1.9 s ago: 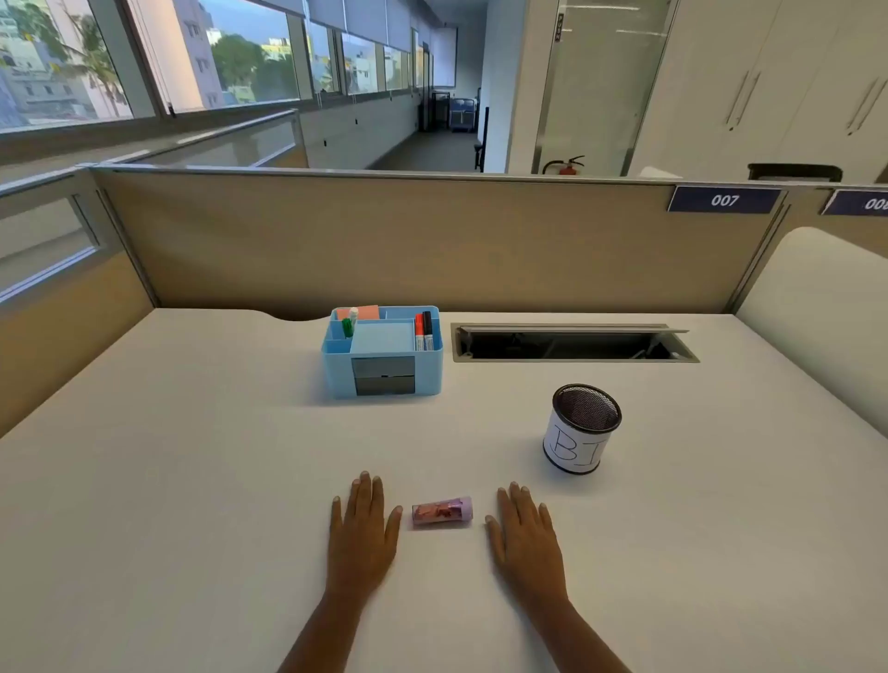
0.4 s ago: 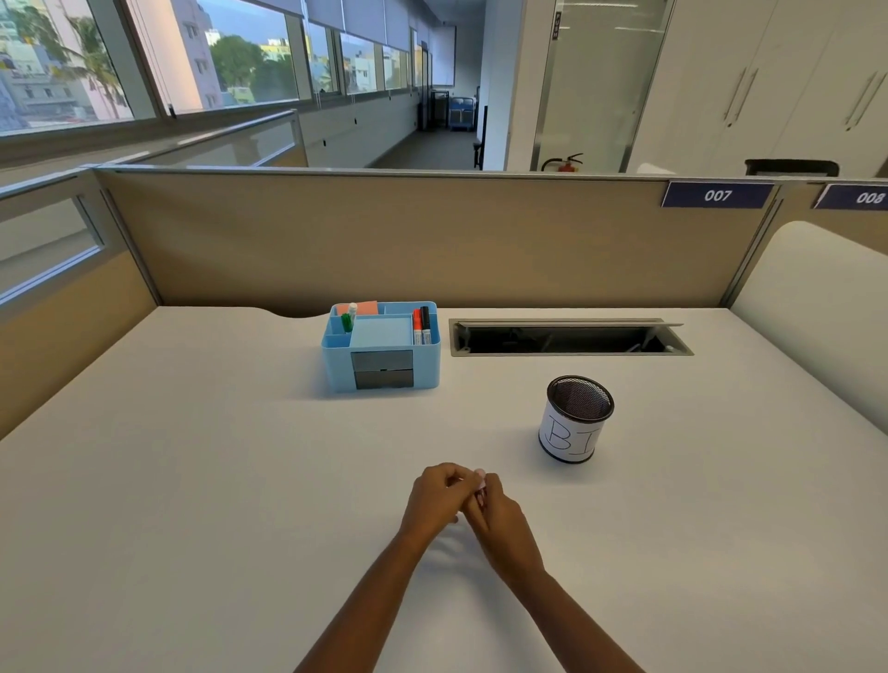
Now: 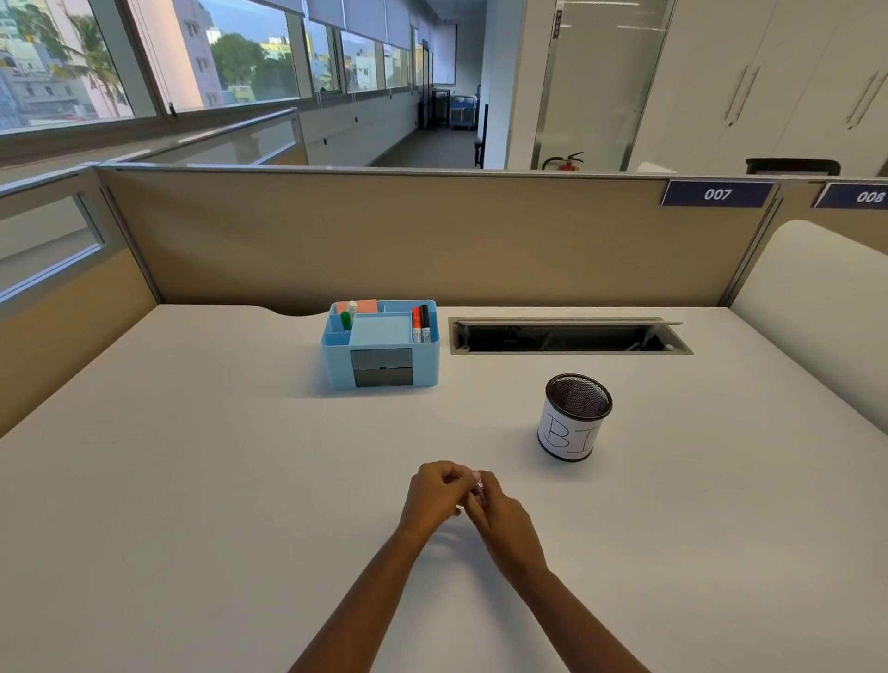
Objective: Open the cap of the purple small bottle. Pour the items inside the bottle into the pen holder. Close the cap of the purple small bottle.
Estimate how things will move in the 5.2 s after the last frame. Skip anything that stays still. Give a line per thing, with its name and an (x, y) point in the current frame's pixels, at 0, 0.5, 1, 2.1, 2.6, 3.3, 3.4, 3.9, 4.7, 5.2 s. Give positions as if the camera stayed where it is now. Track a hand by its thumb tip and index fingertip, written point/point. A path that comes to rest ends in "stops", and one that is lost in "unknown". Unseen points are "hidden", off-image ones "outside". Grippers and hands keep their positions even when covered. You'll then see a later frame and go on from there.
small translucent purple bottle: (475, 494) (496, 489) (504, 483) (610, 392) (605, 396) (605, 390) (604, 390) (611, 391) (516, 399) (423, 406)
small purple bottle cap: (476, 480) (445, 469) hidden (427, 463) stops
orange-brown pencil shavings: hidden (497, 491) (505, 484) (610, 395) (603, 399) (574, 412) stops
left hand: (473, 472)/(473, 474) (440, 460)/(439, 443) (430, 536)/(438, 506) (571, 440)/(528, 402) (593, 435)/(552, 389) (596, 434)/(552, 390) (596, 434)/(551, 391) (595, 430)/(549, 391) (520, 411)/(511, 397) (428, 417)/(415, 407)
right hand: (465, 487)/(467, 480) (491, 496)/(484, 475) (498, 489)/(495, 461) (599, 397)/(601, 377) (601, 404)/(600, 381) (600, 391)/(599, 375) (600, 390)/(601, 373) (605, 391)/(610, 373) (532, 408)/(529, 401) (450, 449)/(440, 431)

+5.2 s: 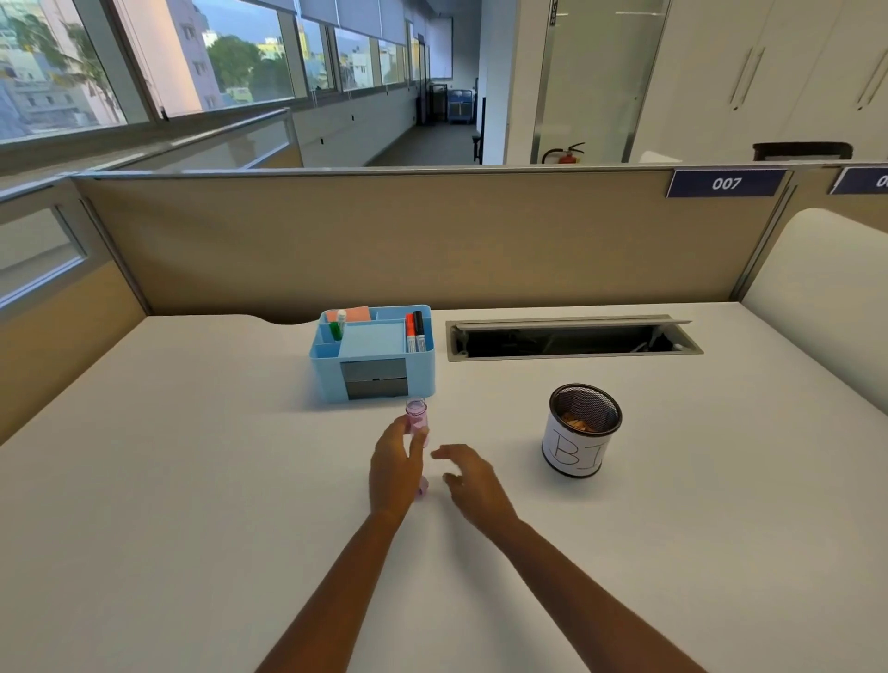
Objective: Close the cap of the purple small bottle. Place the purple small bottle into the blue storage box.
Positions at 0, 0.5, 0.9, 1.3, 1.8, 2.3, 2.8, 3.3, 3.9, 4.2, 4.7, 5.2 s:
small translucent purple bottle: (416, 422) (408, 439) (430, 468) (437, 475) (440, 472) (455, 462) (467, 481) (459, 475) (454, 465) (445, 432) (393, 349) (386, 346)
small purple bottle cap: (422, 486) (434, 491) (462, 457) (459, 469) (461, 466) (459, 446) (468, 455) (457, 453) (431, 446) (422, 421) (373, 347) (368, 345)
left hand: (422, 434)/(408, 422) (408, 451)/(395, 430) (428, 476)/(418, 453) (435, 477)/(427, 458) (440, 474)/(432, 452) (452, 471)/(442, 453) (464, 485)/(462, 472) (457, 478)/(465, 473) (444, 463)/(443, 455) (409, 464)/(400, 447) (388, 450)/(378, 426) (387, 446)/(375, 429)
right hand: (446, 468)/(435, 448) (429, 492)/(424, 470) (457, 458)/(464, 444) (455, 466)/(458, 452) (458, 459)/(463, 450) (456, 464)/(462, 432) (445, 514)/(468, 440) (449, 503)/(465, 439) (449, 464)/(454, 444) (437, 435)/(444, 414) (394, 358)/(397, 334) (388, 357)/(389, 333)

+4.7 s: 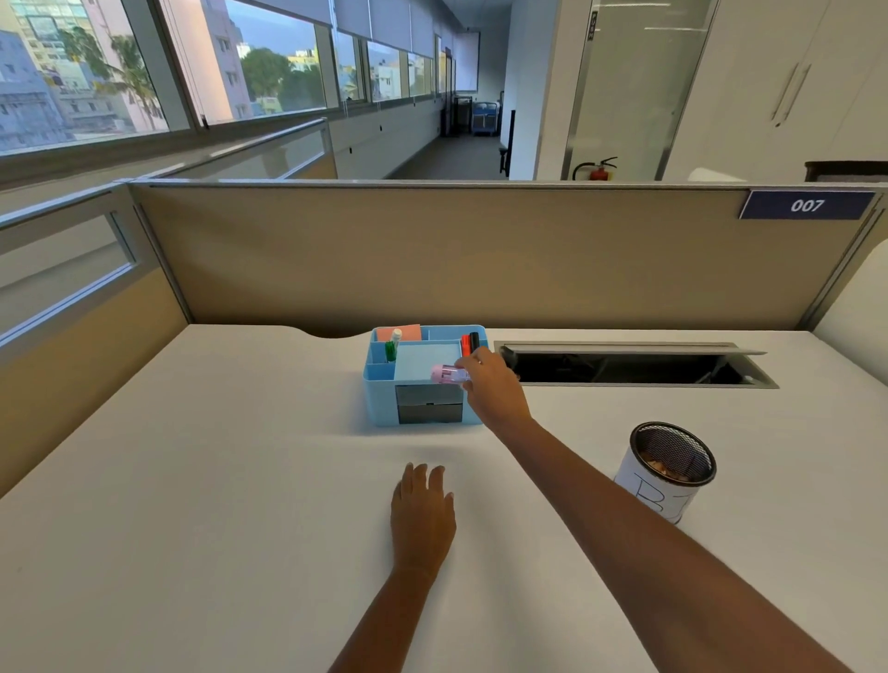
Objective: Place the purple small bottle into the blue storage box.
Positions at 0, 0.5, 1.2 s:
small translucent purple bottle: (455, 375) (443, 370) (431, 370)
small purple bottle cap: (437, 373) (427, 370) (416, 370)
left hand: (448, 484)/(436, 457) (447, 480)/(431, 459) (450, 476)/(434, 482)
right hand: (456, 385)/(458, 359) (446, 381)/(446, 356) (448, 388)/(433, 355)

